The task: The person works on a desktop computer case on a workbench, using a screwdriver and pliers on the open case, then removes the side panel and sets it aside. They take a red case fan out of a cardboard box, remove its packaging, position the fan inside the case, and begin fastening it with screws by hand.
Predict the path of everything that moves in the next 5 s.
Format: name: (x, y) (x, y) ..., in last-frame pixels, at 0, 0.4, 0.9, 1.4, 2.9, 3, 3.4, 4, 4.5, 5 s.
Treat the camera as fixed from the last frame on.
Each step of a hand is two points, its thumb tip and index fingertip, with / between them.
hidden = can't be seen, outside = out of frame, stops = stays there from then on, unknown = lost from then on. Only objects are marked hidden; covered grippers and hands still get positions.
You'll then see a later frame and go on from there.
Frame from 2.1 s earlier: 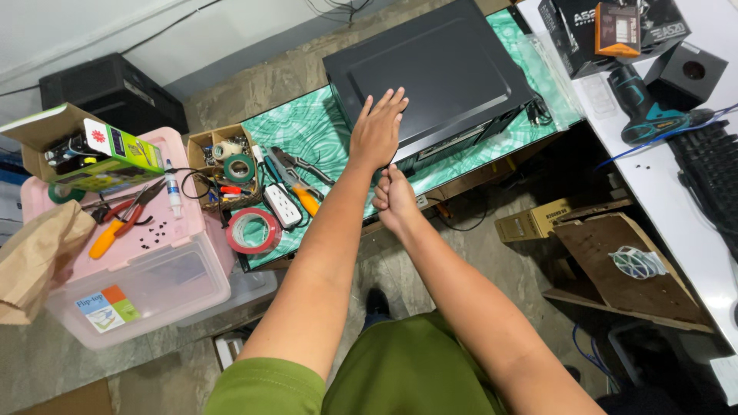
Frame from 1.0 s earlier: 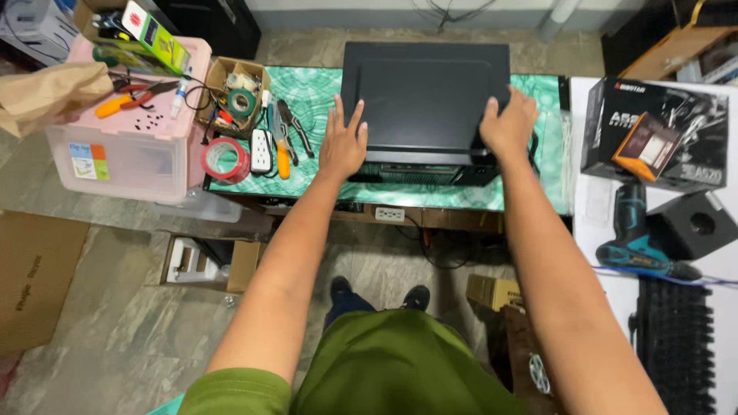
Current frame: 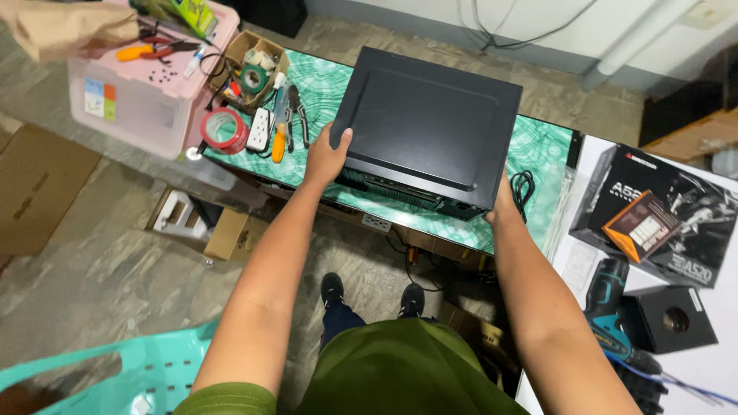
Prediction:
black desktop computer case: (427, 129) (428, 128) (442, 118) (442, 118) (442, 118) (442, 118) (442, 118) hidden hidden hidden
left hand: (350, 131)/(336, 121) (363, 130)/(342, 106) (381, 153)/(353, 116) (381, 154)/(357, 117) (181, 180)/(161, 158) (172, 187)/(152, 166) (142, 198)/(123, 182) (96, 195)/(85, 188) (26, 174)/(0, 150) outside
right hand: (503, 154)/(476, 152) (499, 100)/(505, 96) (377, 127)/(392, 95) (378, 128)/(394, 96) (166, 168)/(157, 150) (155, 175)/(147, 158) (136, 186)/(124, 175) (88, 185)/(90, 182) (16, 160)/(3, 142) outside

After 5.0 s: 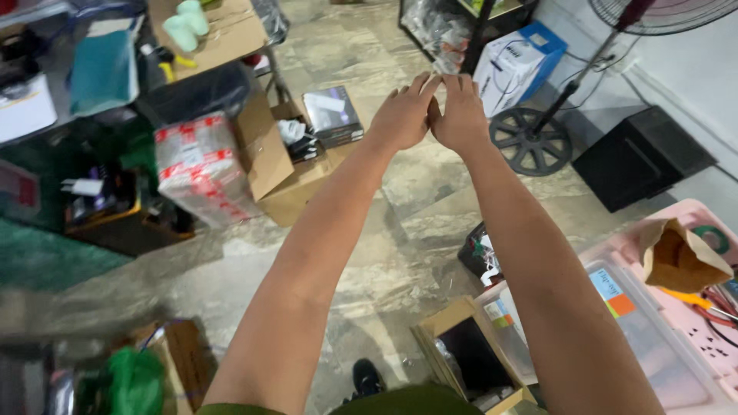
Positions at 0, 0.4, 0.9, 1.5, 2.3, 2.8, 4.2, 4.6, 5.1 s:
red and black case fan: hidden hidden hidden hidden hidden outside (653, 302) outside outside
clear plastic fan wrapper: hidden hidden hidden hidden hidden outside (649, 300) outside outside
left hand: (423, 121)/(437, 77) (458, 47)/(473, 7) outside outside outside outside (653, 300)/(677, 316) outside outside
right hand: (432, 104)/(442, 77) (468, 24)/(475, 6) outside outside outside outside (626, 288)/(685, 290) outside outside

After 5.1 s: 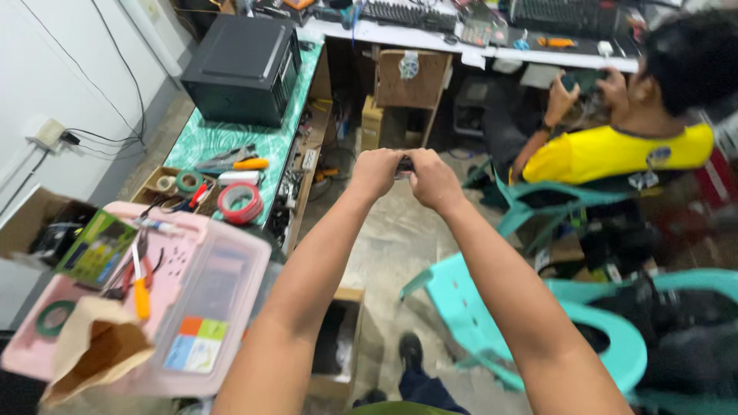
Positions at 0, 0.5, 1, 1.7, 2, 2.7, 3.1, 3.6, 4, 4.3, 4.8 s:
red and black case fan: (405, 165) (386, 89) (287, 14) (238, 40) (221, 42) (222, 27) (219, 37) (230, 44) (227, 44) (224, 43) (216, 43)
clear plastic fan wrapper: (405, 168) (385, 93) (288, 20) (234, 52) (212, 55) (213, 39) (208, 49) (219, 59) (214, 57) (211, 58) (200, 58)
left hand: (390, 168)/(400, 163) (371, 94)/(375, 93) (275, 19)/(279, 17) (213, 48)/(208, 46) (190, 56)/(187, 59) (215, 30)/(208, 25) (208, 40)/(201, 41) (215, 44)/(209, 43) (207, 44)/(202, 43) (208, 43)/(202, 44) (175, 59)/(173, 63)
right hand: (413, 174)/(405, 156) (392, 97)/(392, 84) (302, 20)/(294, 12) (219, 23)/(215, 16) (215, 48)/(196, 34) (208, 32)/(207, 36) (209, 43)/(214, 48) (212, 46)/(218, 54) (209, 46)/(213, 56) (209, 44)/(212, 48) (225, 51)/(222, 48)

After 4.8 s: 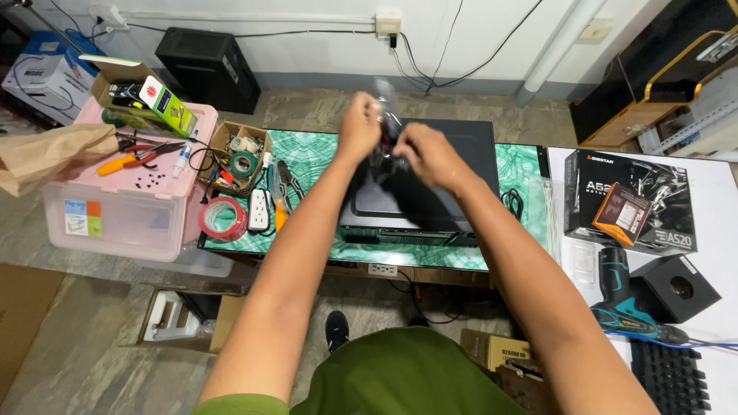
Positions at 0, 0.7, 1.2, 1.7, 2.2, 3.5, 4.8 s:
red and black case fan: (386, 141) (406, 143) (409, 148) (423, 141) (416, 138) (431, 164) (431, 164)
clear plastic fan wrapper: (384, 127) (389, 138) (399, 146) (378, 152) (364, 143) (301, 125) hidden
left hand: (375, 101)/(372, 101) (349, 105)/(342, 103) (380, 129)/(370, 119) (375, 147)/(372, 144) (365, 136)/(354, 126) (297, 134)/(283, 119) (39, 261)/(71, 237)
right hand: (400, 151)/(406, 146) (430, 140)/(440, 131) (434, 141)/(439, 136) (452, 141)/(437, 139) (449, 141)/(435, 144) (359, 144)/(367, 117) (53, 267)/(73, 264)

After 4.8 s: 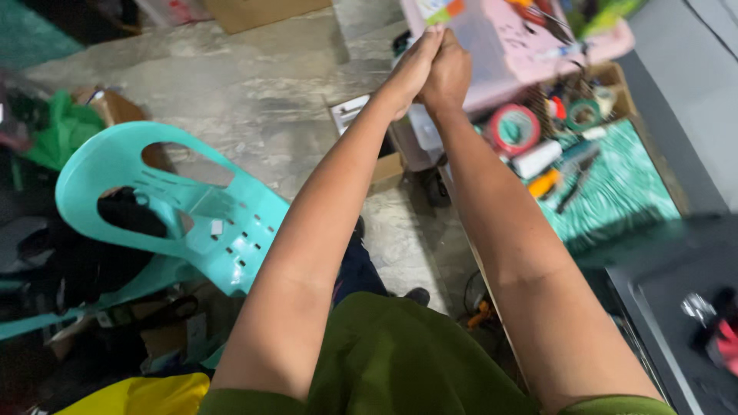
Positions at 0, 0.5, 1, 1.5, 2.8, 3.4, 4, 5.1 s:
clear plastic fan wrapper: hidden (327, 35) (371, 16) (339, 48) (339, 48) (339, 48) hidden hidden
black vented side panel: hidden (369, 141) (369, 141) (367, 126) (362, 153) (364, 124) outside outside
left hand: (439, 18)/(454, 20) (340, 36)/(353, 45) (366, 58)/(360, 48) (353, 100)/(356, 92) (359, 179)/(354, 162) (344, 141)/(336, 127) outside outside
right hand: (431, 30)/(432, 41) (331, 45)/(339, 32) (379, 40)/(386, 15) (372, 150)/(398, 135) (368, 141)/(373, 140) (364, 87)/(371, 91) outside (645, 294)/(667, 291)

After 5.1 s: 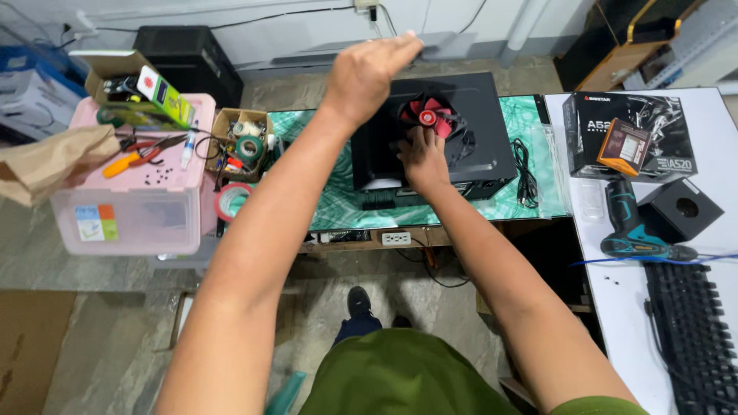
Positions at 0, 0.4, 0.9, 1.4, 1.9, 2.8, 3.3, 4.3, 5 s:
red and black case fan: (428, 118) (426, 121) (430, 137) (506, 112) (457, 101) (449, 96) (448, 102) (458, 121) (473, 100)
black vented side panel: (375, 52) (389, 52) (405, 71) (422, 57) (418, 136) (422, 139) (422, 139) (419, 138) (403, 119)
left hand: (391, 60)/(415, 41) (424, 80)/(445, 64) (436, 112)/(459, 93) outside (369, 96)/(358, 89) (436, 84)/(437, 86) (420, 99)/(422, 92) (373, 133)/(347, 112) (360, 92)/(356, 88)
right hand: (399, 157)/(400, 143) (421, 144)/(420, 135) (455, 126)/(458, 119) (538, 107)/(536, 120) (491, 89)/(493, 100) (442, 137)/(446, 126) (482, 102)/(477, 106) (490, 95)/(482, 112) (511, 82)/(495, 93)

